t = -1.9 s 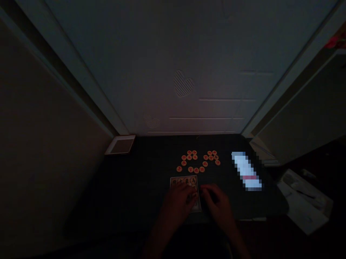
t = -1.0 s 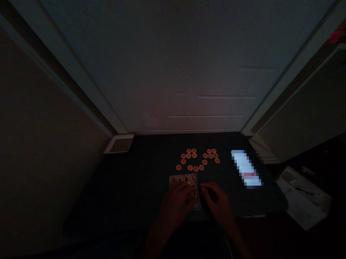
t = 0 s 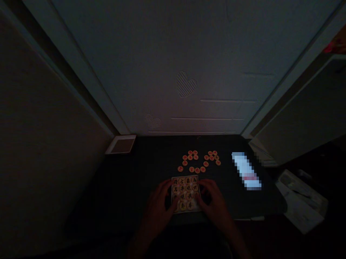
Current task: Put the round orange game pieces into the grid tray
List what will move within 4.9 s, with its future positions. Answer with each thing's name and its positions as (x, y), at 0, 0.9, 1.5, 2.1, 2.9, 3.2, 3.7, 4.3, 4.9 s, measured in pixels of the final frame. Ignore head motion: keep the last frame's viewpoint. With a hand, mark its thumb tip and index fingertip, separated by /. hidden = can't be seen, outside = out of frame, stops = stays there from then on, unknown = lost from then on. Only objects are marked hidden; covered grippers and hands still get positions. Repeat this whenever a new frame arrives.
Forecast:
round orange game piece: (216, 158) (216, 158) (223, 164) (216, 178) (197, 195) (197, 194) (192, 187) stops
left hand: (175, 197)/(174, 182) (171, 189)/(174, 180) (171, 188)/(173, 181) (172, 186)/(172, 182) (195, 192)/(198, 191) (196, 193)/(198, 190) (192, 188)/(191, 185) (195, 192)/(191, 188) (194, 192)/(190, 185)
right hand: (199, 195)/(198, 183) (222, 164)/(216, 159) (226, 168)/(221, 164) (217, 182)/(216, 175) (196, 202)/(194, 192) (197, 202)/(197, 190) (209, 189)/(206, 184) stops

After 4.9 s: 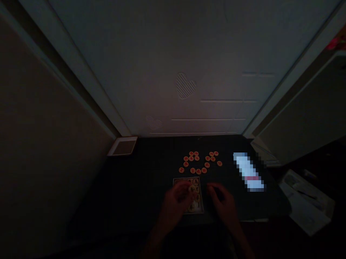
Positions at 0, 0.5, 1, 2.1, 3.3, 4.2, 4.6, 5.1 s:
round orange game piece: (192, 189) (193, 190) (193, 190) (197, 188) (199, 205) stops
left hand: (195, 194)/(192, 187) (195, 193)/(194, 186) (195, 196)/(193, 188) (197, 190)/(199, 186) (199, 207)/(202, 207) (196, 205)/(200, 206) (176, 197)/(177, 188) (174, 198)/(178, 191)
right hand: (210, 189)/(207, 186) (210, 188)/(206, 186) (210, 189)/(206, 187) (200, 193)/(199, 190) (205, 196)/(203, 193) (205, 196)/(202, 194) (203, 203)/(202, 185) (201, 205)/(200, 187)

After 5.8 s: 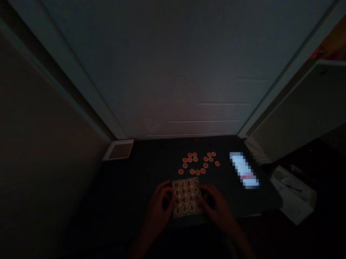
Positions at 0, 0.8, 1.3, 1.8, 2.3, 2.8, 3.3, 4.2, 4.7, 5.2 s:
round orange game piece: (190, 155) (189, 155) (186, 152) (184, 146) (190, 182) (195, 187) (203, 180) (196, 184) (194, 186) (195, 188)
left hand: (173, 196)/(174, 192) (189, 154)/(189, 152) (187, 151)/(188, 151) (186, 146)/(184, 145) (190, 182)/(190, 180) (194, 191)/(194, 187) (175, 195)/(176, 190) (190, 190)/(191, 185) (194, 190)/(198, 184) (195, 191)/(197, 187)
right hand: (202, 200)/(200, 188) (209, 183)/(209, 191) (207, 183)/(207, 191) (207, 183)/(208, 191) (206, 187)/(205, 189) (196, 193)/(193, 187) (204, 182)/(201, 179) (198, 189)/(195, 186) (196, 188)/(194, 187) (198, 187)/(196, 189)

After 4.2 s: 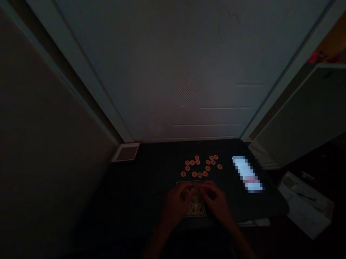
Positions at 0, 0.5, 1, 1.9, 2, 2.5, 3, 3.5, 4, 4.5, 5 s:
round orange game piece: (198, 186) (196, 188) (197, 190) (196, 187) (196, 188) (195, 188) (181, 188) (179, 189) stops
left hand: (192, 191)/(193, 187) (196, 192)/(199, 186) (197, 192)/(199, 189) (196, 192)/(199, 185) (196, 192)/(198, 184) (196, 192)/(198, 184) (181, 192)/(182, 184) (177, 194)/(180, 190) (177, 194)/(180, 188) (178, 190)/(179, 187) (178, 189)/(178, 184)

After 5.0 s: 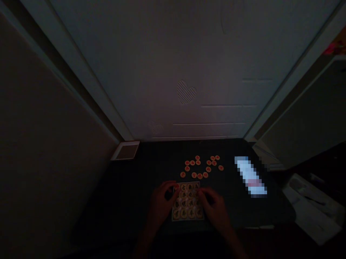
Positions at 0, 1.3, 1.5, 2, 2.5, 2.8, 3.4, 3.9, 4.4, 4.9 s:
round orange game piece: (183, 174) (183, 174) (183, 174) (183, 174) (183, 174) (183, 174) (182, 174) (184, 175) (194, 193) (201, 191)
left hand: (177, 190)/(177, 185) (177, 188)/(177, 183) (176, 186)/(177, 181) (178, 172)/(181, 170) (186, 159)/(188, 157) (190, 161)/(191, 158) (185, 175)/(184, 173) (184, 178)/(186, 171) (196, 195)/(195, 192) (200, 188)/(200, 188)
right hand: (199, 193)/(196, 193) (202, 191)/(198, 193) (202, 191)/(200, 193) (217, 181)/(217, 182) (224, 180)/(222, 181) (224, 181)/(221, 181) (223, 182)/(221, 182) (221, 183)/(219, 183) (206, 193)/(203, 191) (201, 196)/(202, 190)

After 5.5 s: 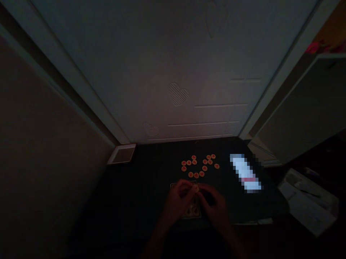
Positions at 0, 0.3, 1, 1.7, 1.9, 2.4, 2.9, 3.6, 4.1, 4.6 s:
round orange game piece: (196, 188) (195, 189) (196, 188) (195, 188) (195, 188) (196, 189) (200, 187) (203, 189) stops
left hand: (197, 188)/(194, 188) (196, 189)/(195, 187) (196, 190)/(196, 187) (195, 192)/(196, 186) (196, 193)/(196, 186) (196, 193)/(197, 185) (180, 186)/(180, 182) (174, 190)/(177, 188) (169, 196)/(174, 186) (169, 198)/(175, 190)
right hand: (199, 194)/(197, 188) (199, 195)/(197, 189) (198, 195)/(196, 187) (198, 194)/(196, 187) (197, 194)/(196, 187) (198, 194)/(196, 188) (203, 189)/(199, 186) stops

